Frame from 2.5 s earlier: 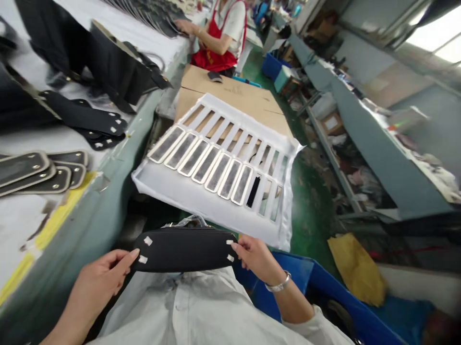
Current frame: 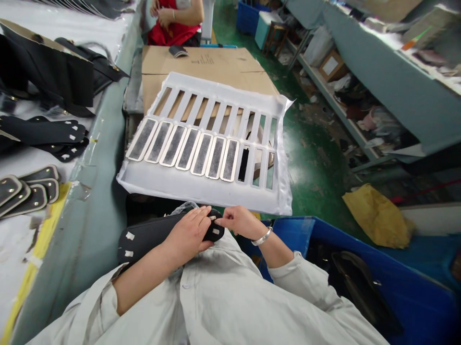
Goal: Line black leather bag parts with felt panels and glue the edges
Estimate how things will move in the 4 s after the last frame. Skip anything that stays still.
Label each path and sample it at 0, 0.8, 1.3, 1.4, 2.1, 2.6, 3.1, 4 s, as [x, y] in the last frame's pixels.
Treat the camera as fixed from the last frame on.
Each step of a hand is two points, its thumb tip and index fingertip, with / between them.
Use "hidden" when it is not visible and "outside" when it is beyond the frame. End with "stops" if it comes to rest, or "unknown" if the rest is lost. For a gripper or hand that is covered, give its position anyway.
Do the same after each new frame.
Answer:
black leather bag part: [167, 237] [167, 236] [174, 233] [176, 232] [158, 233] [158, 234] [155, 234] [153, 234]
left hand: [209, 240]/[210, 224] [212, 241]/[216, 227] [193, 249]/[193, 224] [175, 248]/[172, 226] [116, 238]/[114, 247] [119, 232]/[117, 245] [118, 237]/[115, 250] [116, 239]/[106, 246]
right hand: [216, 220]/[226, 225] [216, 222]/[227, 224] [215, 219]/[225, 222] [216, 218]/[227, 220] [174, 248]/[170, 213] [174, 245]/[173, 214] [176, 243]/[172, 214] [135, 255]/[132, 222]

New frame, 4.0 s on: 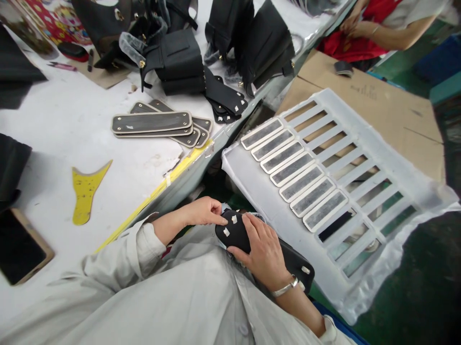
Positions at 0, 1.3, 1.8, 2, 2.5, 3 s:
left hand: [229, 222]/[216, 218] [238, 235]/[237, 208] [241, 238]/[239, 211] [259, 240]/[257, 225] [242, 233]/[244, 216] [235, 226]/[231, 209]
right hand: [231, 246]/[243, 215] [263, 260]/[272, 237] [288, 268]/[289, 249] [275, 254]/[274, 242] [305, 276]/[297, 254] [310, 283]/[306, 260]

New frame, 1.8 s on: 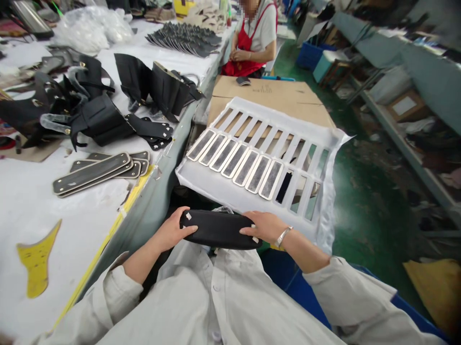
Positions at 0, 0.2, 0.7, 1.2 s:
left hand: [195, 225]/[190, 207] [208, 219]/[208, 210] [191, 219]/[195, 209] [187, 219]/[185, 209]
right hand: [237, 229]/[239, 217] [223, 223]/[226, 217] [250, 227]/[243, 216] [255, 230]/[252, 218]

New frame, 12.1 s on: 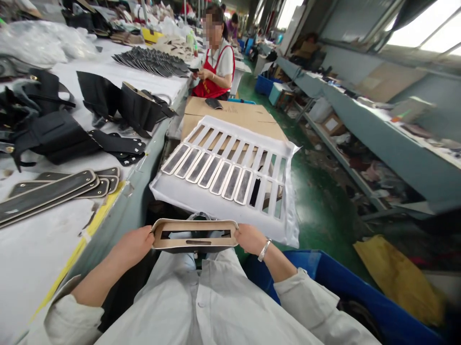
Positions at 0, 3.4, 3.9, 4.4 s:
black leather bag part: [194, 236] [210, 223] stops
grey felt panel with white border: [243, 186] [251, 177] [258, 168] [266, 159]
left hand: [150, 233]/[149, 240] [180, 208]/[185, 197] [171, 209]/[187, 197] [192, 199]/[206, 198]
right hand: [240, 243]/[237, 241] [259, 172]/[258, 174] unknown

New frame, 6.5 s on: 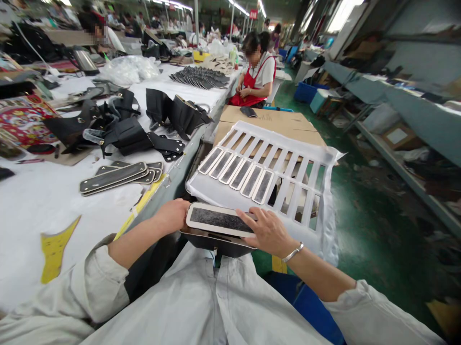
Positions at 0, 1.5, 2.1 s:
black leather bag part: [218, 241] [208, 237] [208, 234]
grey felt panel with white border: [222, 220] [207, 226] [210, 227]
left hand: [193, 220]/[193, 216] [201, 246]/[207, 237] [217, 258]/[226, 238]
right hand: [245, 236]/[236, 210] [229, 247]/[220, 225] [230, 244]/[223, 222]

